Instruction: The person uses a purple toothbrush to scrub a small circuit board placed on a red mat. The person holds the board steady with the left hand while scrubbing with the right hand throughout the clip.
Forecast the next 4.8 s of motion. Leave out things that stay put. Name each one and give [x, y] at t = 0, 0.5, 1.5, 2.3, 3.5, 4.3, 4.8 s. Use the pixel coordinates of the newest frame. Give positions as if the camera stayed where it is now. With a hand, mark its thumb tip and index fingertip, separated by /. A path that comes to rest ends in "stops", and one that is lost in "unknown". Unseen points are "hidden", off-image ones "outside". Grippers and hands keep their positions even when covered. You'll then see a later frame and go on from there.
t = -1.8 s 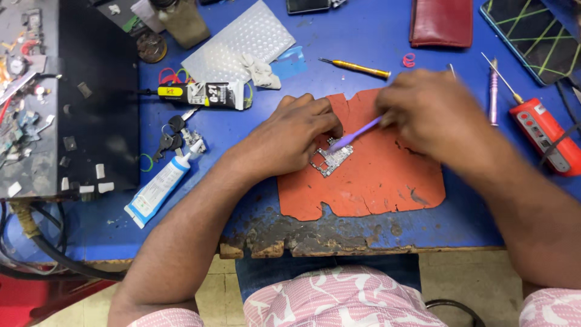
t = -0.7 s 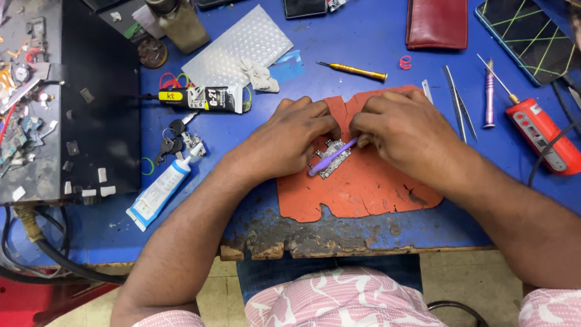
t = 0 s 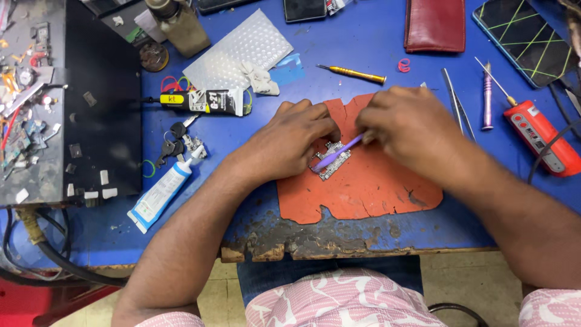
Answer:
purple toothbrush: [347, 147] [362, 132] [344, 148] [365, 134] [356, 148] [373, 118] [340, 127]
left hand: [316, 153]/[333, 142] [316, 152]/[333, 142] [318, 149]/[335, 141] [317, 150]/[334, 142] [315, 172]/[333, 143] [321, 165]/[336, 145] [352, 137]/[366, 109]
right hand: [375, 133]/[368, 130] [387, 126]/[380, 118] [372, 139]/[363, 133] [388, 121]/[385, 116] [381, 136]/[367, 128] [388, 106]/[389, 94] [364, 135]/[341, 122]

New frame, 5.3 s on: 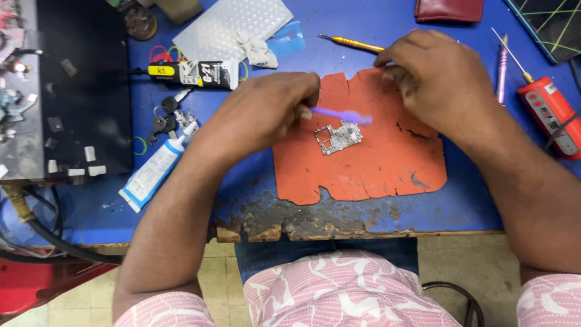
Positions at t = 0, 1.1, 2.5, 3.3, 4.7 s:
left hand: [304, 118]/[302, 102] [300, 107]/[296, 107] [302, 106]/[300, 106] [307, 114]/[306, 110] [308, 107]/[308, 106]
right hand: [392, 71]/[382, 62] [363, 122]/[346, 118] [362, 120]/[349, 119] [363, 120]/[350, 120] [367, 118]/[351, 116]

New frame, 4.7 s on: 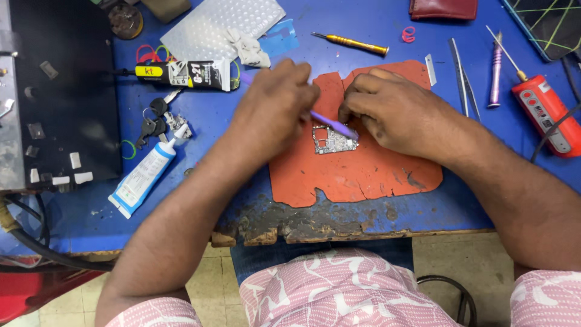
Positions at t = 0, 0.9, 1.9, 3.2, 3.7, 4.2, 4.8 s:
purple toothbrush: [320, 118] [312, 115] [317, 127] [311, 123] [317, 128] [330, 133] [329, 128]
left hand: [304, 109]/[304, 107] [297, 105]/[292, 108] [302, 118]/[295, 118] [297, 111]/[293, 110] [301, 116]/[301, 116] [312, 119]/[316, 121] [315, 116]/[316, 118]

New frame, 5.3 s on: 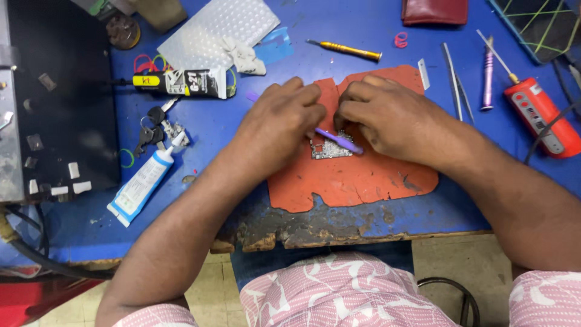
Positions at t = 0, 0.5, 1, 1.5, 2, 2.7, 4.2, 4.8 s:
purple toothbrush: [325, 134] [318, 133] [311, 133] [302, 132] [317, 150] [299, 126] [307, 124] [313, 127]
left hand: [311, 123]/[310, 127] [301, 125]/[304, 122] [295, 125]/[296, 122] [287, 121]/[290, 116] [302, 138]/[308, 134] [283, 116]/[284, 112] [290, 115]/[289, 113] [296, 122]/[296, 119]

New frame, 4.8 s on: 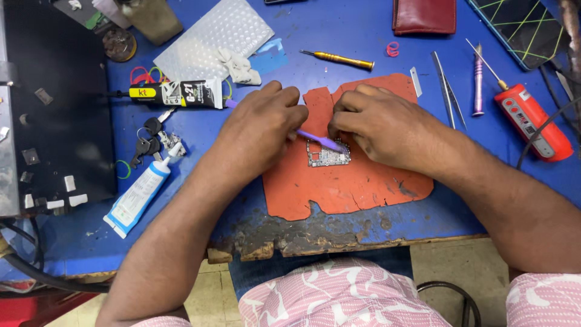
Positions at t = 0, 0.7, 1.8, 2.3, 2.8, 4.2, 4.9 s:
purple toothbrush: [307, 135] [320, 148] [322, 146] [314, 139] [307, 136] [299, 142] [306, 151]
left hand: [290, 132]/[290, 128] [306, 139]/[312, 136] [302, 140]/[310, 136] [299, 141]/[304, 134] [287, 133]/[288, 131] [283, 136]/[287, 131] [293, 138]/[295, 138]

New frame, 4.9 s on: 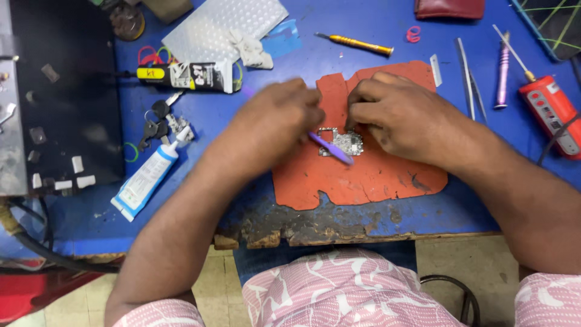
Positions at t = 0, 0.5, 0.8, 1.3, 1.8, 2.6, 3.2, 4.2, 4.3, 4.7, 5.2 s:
purple toothbrush: [319, 141] [329, 123] [329, 133] [362, 95] [400, 107] [390, 118] [379, 127] [390, 120] [376, 123] [367, 129] [389, 122]
left hand: [306, 127]/[308, 126] [305, 113]/[305, 108] [343, 132]/[338, 132] [350, 125]/[342, 110] [335, 163]/[334, 124] stops
right hand: [368, 129]/[352, 125] [367, 133]/[356, 121] [356, 125]/[347, 103] [382, 117]/[367, 121] [426, 111]/[417, 94] [418, 120]/[412, 108] [408, 133]/[400, 124] [419, 126]/[416, 118] [404, 130]/[392, 117] [396, 137]/[387, 126] [414, 129]/[409, 116]

